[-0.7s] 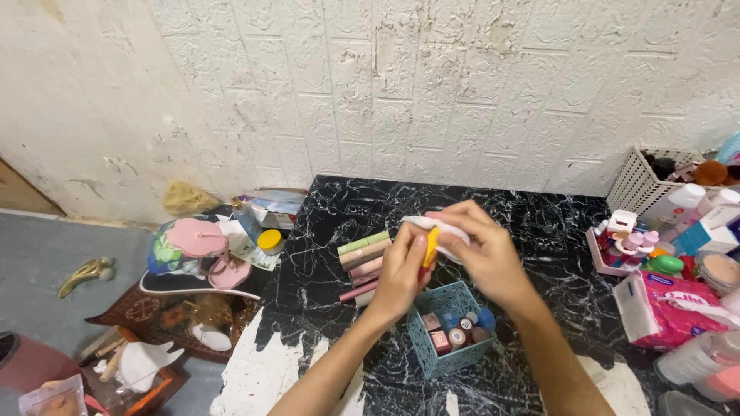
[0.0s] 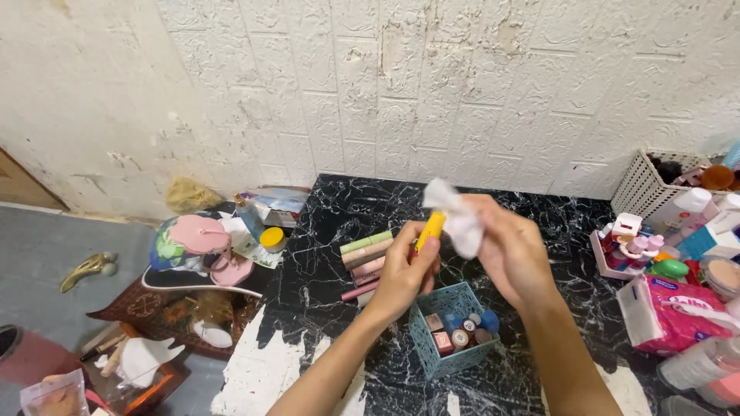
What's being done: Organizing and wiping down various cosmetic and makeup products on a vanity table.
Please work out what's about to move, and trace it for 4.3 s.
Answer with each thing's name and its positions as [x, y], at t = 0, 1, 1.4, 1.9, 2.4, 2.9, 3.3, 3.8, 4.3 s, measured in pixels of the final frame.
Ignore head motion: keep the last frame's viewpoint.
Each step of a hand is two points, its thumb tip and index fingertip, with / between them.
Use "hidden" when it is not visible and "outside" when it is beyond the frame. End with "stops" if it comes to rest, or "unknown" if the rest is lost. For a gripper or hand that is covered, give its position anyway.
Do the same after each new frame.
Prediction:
yellow and red cosmetic tube: [427, 237] [381, 230] [393, 233] [391, 218] [375, 229] [364, 234] stops
white wipe: [456, 217] [415, 258] [391, 257] [480, 220] [470, 223] [473, 222] [486, 218] [491, 222] [477, 222]
blue plastic cosmetic spatula: [489, 322] [489, 322] [489, 322] [489, 322] [489, 322] [489, 322] [489, 322] [455, 267] [453, 227]
left hand: [437, 240]/[443, 238] [359, 217]/[381, 212] [369, 219]/[397, 218] [398, 212]/[400, 201] [364, 230]/[371, 216] [358, 225]/[363, 205] [448, 305]/[470, 286] [441, 251]/[450, 248] [436, 244]/[447, 226]
right hand: [473, 218]/[453, 208] [443, 267]/[422, 244] [408, 271]/[396, 254] [489, 212]/[484, 202] [479, 216]/[474, 205] [480, 216]/[475, 205] [495, 211]/[490, 199] [494, 221]/[486, 210] [474, 218]/[472, 208]

